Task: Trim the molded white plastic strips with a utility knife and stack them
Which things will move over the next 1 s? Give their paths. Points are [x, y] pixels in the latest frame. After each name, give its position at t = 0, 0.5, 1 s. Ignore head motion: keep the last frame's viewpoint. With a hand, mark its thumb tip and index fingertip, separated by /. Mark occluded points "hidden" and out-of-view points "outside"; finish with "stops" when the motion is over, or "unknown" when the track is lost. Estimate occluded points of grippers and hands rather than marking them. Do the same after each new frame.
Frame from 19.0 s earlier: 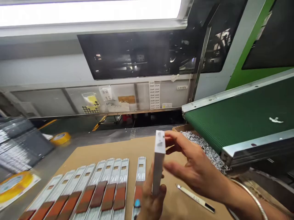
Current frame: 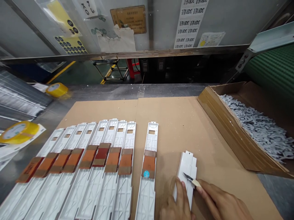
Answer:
utility knife: [198, 185] [200, 178] [191, 168]
right hand: [202, 188]/[195, 188] [195, 178]/[195, 179] [188, 169]/[190, 169]

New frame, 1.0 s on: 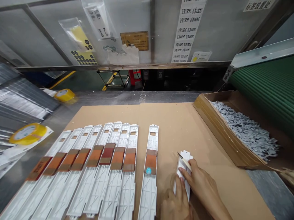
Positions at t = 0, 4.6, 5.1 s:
white molded plastic strip: [182, 185] hidden [42, 210]

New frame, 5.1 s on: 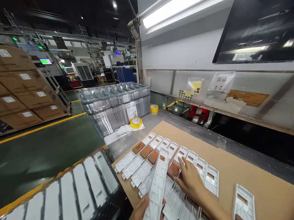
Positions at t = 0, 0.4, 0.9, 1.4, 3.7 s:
white molded plastic strip: [157, 186] [162, 178] [163, 179] [168, 180] [170, 179]
reddish-brown weight block: [173, 170] [176, 166] [181, 161] [170, 181] [174, 169]
left hand: [149, 193]/[163, 200] [159, 170]/[170, 175] [157, 172]/[170, 180] [162, 179]/[166, 173] [173, 173]/[173, 162]
right hand: [177, 176]/[178, 160] [169, 173]/[173, 164] [177, 155]/[177, 162] [173, 191]/[170, 166] unknown

